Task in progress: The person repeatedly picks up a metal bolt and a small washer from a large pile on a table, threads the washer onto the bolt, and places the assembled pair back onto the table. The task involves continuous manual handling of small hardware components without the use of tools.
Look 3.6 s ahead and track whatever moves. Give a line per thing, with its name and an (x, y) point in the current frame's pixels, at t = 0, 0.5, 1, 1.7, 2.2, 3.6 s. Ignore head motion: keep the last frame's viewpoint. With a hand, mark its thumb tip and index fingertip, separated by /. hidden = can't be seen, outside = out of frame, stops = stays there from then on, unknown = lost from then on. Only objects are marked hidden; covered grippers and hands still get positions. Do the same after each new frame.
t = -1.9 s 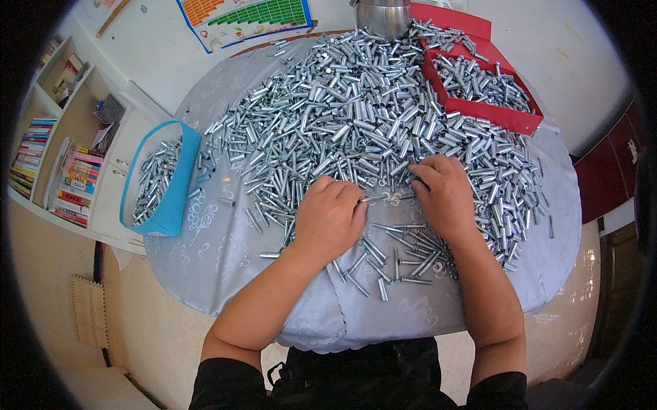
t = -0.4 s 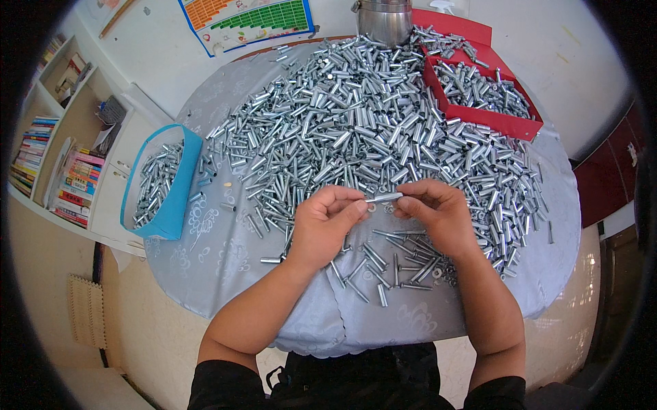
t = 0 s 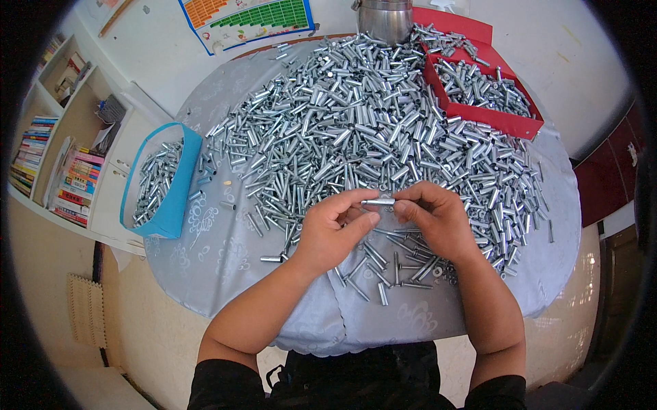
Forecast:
right hand: (399, 206)/(397, 202) (419, 211)/(420, 207) (425, 221)/(421, 217) (407, 209)/(407, 202) (401, 216)/(402, 200) (413, 203)/(415, 196)

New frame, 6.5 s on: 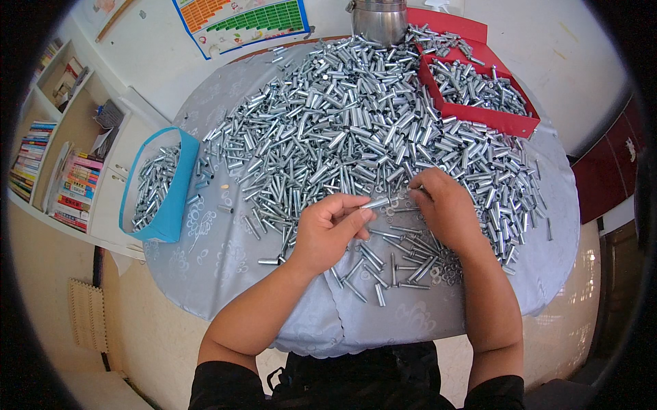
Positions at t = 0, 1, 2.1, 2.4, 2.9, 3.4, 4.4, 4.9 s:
metal bolt with sleeve: (377, 204) hidden (383, 211) (380, 207) (381, 207) (380, 207) (381, 209) (466, 96)
right hand: (419, 196)/(416, 188) (403, 205)/(405, 197) (406, 191)/(405, 203) (401, 209)/(398, 206) (403, 201)/(401, 203) (398, 208)/(401, 215) (396, 208)/(395, 206) (490, 145)/(469, 132)

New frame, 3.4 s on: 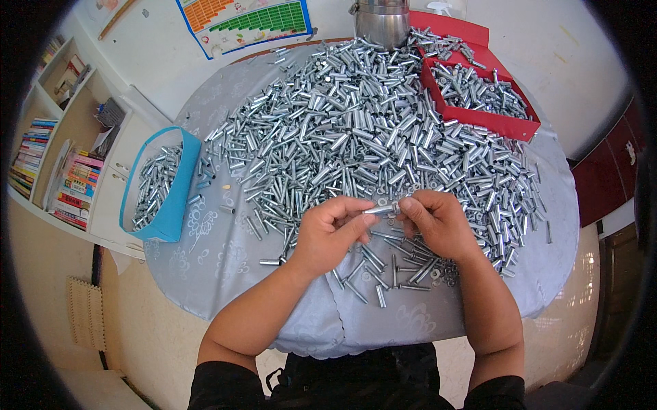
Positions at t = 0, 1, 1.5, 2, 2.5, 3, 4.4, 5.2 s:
metal bolt with sleeve: (381, 209) (382, 210) (467, 99) hidden hidden hidden hidden hidden
metal bolt with sleeve: hidden hidden hidden hidden hidden hidden (377, 204) (365, 193)
left hand: (367, 219)/(370, 208) (369, 223)/(372, 207) (347, 196)/(352, 187) (312, 177)/(317, 172) (328, 202)/(332, 186) (327, 200)/(333, 191) (355, 203)/(358, 194) (354, 205)/(358, 191)
right hand: (399, 210)/(401, 217) (397, 209)/(395, 208) (490, 148)/(469, 135) (446, 166)/(433, 170) (439, 170)/(428, 178) (418, 193)/(414, 174) (398, 209)/(397, 199) (426, 186)/(424, 180)

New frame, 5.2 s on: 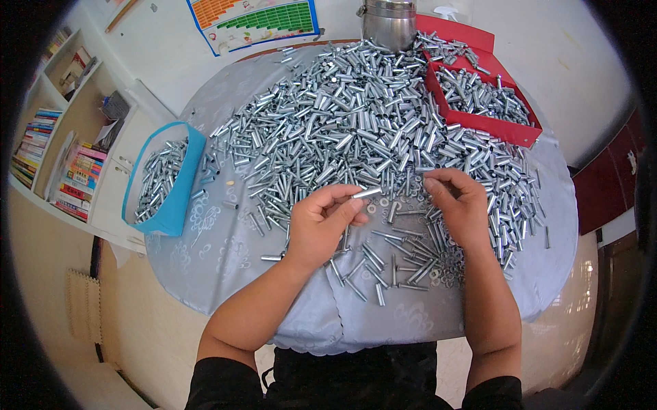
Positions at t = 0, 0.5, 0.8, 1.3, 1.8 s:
metal bolt with sleeve: (366, 193) (371, 200) (363, 193) (353, 177) (368, 160)
left hand: (356, 204)/(360, 191) (358, 209)/(361, 195) (351, 202)/(353, 190) (337, 185)/(341, 173) (354, 166)/(357, 157)
right hand: (427, 188)/(425, 182) (408, 211)/(404, 203) (404, 209)/(404, 205) (401, 208)/(400, 204) (399, 214)/(401, 208)

